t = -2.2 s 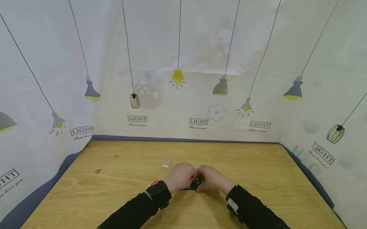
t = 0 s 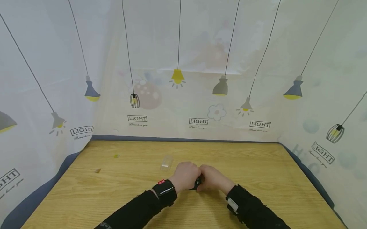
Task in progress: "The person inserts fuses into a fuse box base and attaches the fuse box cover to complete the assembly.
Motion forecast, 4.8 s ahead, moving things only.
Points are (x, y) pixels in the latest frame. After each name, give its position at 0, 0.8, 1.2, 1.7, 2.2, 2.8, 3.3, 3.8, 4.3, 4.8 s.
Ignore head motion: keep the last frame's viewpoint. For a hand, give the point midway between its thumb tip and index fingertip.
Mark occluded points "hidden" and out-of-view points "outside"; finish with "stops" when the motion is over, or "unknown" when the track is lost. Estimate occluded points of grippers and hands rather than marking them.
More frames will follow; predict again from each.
left hand: (196, 176) (195, 176) (194, 175) (190, 175) (183, 167) (164, 160) (149, 157) (135, 155) (118, 158) (108, 161)

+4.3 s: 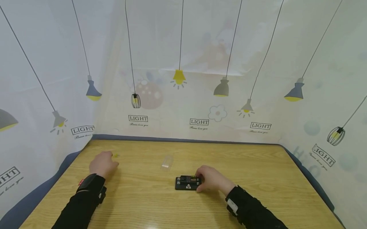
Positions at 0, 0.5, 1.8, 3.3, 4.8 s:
left hand: (119, 158) (108, 160) (101, 165) (105, 161) (130, 156)

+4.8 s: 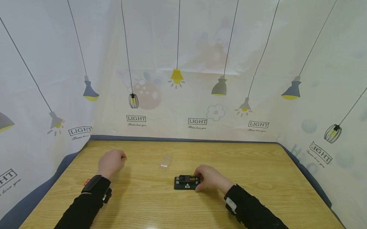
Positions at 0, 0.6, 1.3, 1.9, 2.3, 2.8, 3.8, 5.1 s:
small brown blade fuse: (126, 159) (138, 162) (150, 163) (161, 166) (167, 169) (176, 172) hidden hidden
left hand: (129, 157) (141, 158) (153, 159) (163, 163) (169, 164) (177, 168) (183, 170) (183, 171)

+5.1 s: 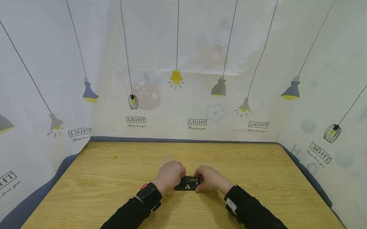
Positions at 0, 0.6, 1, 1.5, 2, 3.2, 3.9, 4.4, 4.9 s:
left hand: (184, 172) (183, 172) (183, 172) (183, 173) (182, 173) (173, 160) (157, 153) (144, 149) (131, 145)

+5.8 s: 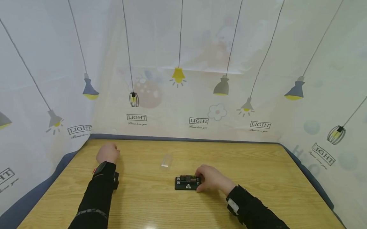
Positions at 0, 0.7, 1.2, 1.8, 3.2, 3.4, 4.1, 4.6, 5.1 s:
left hand: (122, 148) (119, 151) (123, 151) (126, 147) (126, 156) (125, 156) (126, 156) (126, 156) (129, 152)

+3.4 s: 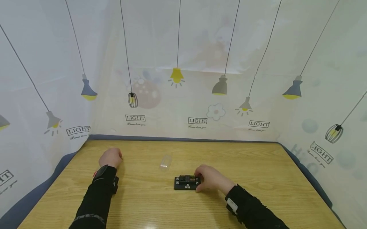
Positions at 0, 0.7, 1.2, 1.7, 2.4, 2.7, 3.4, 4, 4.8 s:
small yellow blade fuse: hidden hidden hidden (126, 156) (137, 156) (143, 156) (156, 161) (166, 166) (178, 173)
left hand: (125, 157) (125, 157) (125, 156) (128, 152) (139, 152) (145, 153) (158, 157) (167, 162) (180, 170)

